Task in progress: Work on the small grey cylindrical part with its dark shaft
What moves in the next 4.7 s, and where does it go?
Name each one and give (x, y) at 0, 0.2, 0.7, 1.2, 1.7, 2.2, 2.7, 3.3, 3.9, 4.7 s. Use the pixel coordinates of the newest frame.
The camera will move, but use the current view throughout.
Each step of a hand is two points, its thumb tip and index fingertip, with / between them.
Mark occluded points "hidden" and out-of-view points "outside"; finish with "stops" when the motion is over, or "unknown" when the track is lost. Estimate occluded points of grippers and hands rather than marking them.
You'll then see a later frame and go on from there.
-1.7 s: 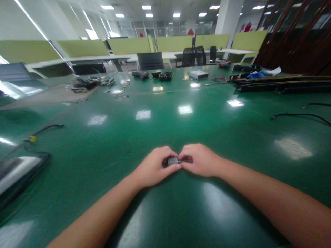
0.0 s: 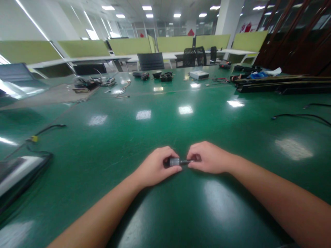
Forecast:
right hand: (190, 166)/(190, 164) (192, 166)/(191, 164) (196, 165)/(194, 163) (183, 166)/(182, 164) (185, 165)/(183, 164) (185, 165)/(183, 163) (190, 165)/(188, 164) (194, 165)/(192, 164) (196, 164)/(194, 163) (184, 165)/(183, 163)

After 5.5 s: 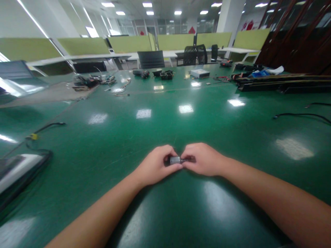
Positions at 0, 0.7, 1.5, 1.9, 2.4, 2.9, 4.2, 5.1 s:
small dark sleeve piece: (189, 159) (193, 159) (195, 159) (190, 160) (190, 160) (190, 160) (199, 161) (187, 159)
right hand: (184, 165)/(183, 164) (188, 165)/(188, 163) (191, 166)/(190, 164) (186, 167)/(183, 166) (186, 166)/(183, 165) (185, 166)/(183, 165) (200, 168)/(198, 168) (182, 164)/(182, 164)

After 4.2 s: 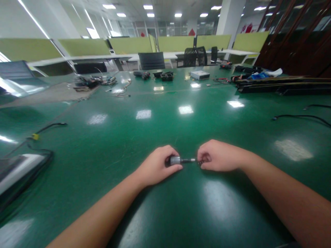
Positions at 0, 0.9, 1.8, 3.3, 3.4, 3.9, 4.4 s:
small dark sleeve piece: (203, 161) (191, 159) (193, 158) (199, 159) stops
right hand: (204, 167)/(202, 167) (186, 163)/(186, 163) (188, 163)/(186, 163) (197, 165)/(195, 164) (198, 164)/(196, 164) (200, 164)/(197, 163) (196, 163)/(195, 162)

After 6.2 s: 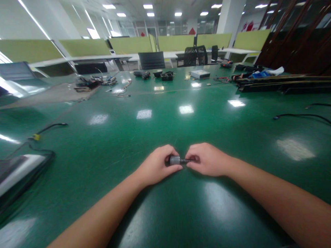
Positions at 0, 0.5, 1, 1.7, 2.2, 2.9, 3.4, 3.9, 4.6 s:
small dark sleeve piece: (193, 159) (198, 160) (199, 158) (189, 160) (190, 159) (193, 159) (196, 160) (200, 157) (189, 160)
right hand: (189, 166)/(188, 164) (196, 166)/(194, 165) (195, 165)/(193, 164) (184, 165)/(183, 164) (185, 165)/(182, 163) (188, 165)/(187, 164) (192, 166)/(190, 165) (199, 164)/(197, 163) (183, 165)/(182, 164)

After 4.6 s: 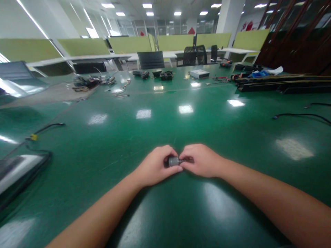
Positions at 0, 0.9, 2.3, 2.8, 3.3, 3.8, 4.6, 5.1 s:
small dark sleeve piece: (187, 160) (188, 159) (195, 158) (195, 157) (187, 158) (188, 158) (189, 159) (193, 159)
left hand: (181, 169)/(178, 160) (179, 168)/(177, 160) (175, 170)/(172, 162) (176, 167)/(172, 161) (181, 167)/(176, 160) (182, 166)/(177, 160) (179, 167)/(176, 161) (178, 168)/(175, 161)
right hand: (181, 165)/(180, 164) (183, 165)/(181, 163) (192, 164)/(190, 163) (190, 166)/(189, 163) (181, 164)/(180, 164) (183, 164)/(179, 162) (183, 165)/(181, 163) (189, 165)/(187, 163)

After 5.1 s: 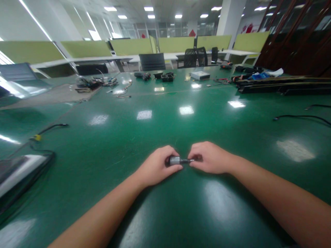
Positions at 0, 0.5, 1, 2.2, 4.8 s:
small dark sleeve piece: (196, 158) (200, 156) (194, 158) (190, 156) (189, 149)
right hand: (192, 165)/(190, 163) (199, 162)/(197, 161) (189, 165)/(188, 163) (183, 164)/(182, 164) (183, 157)/(182, 152)

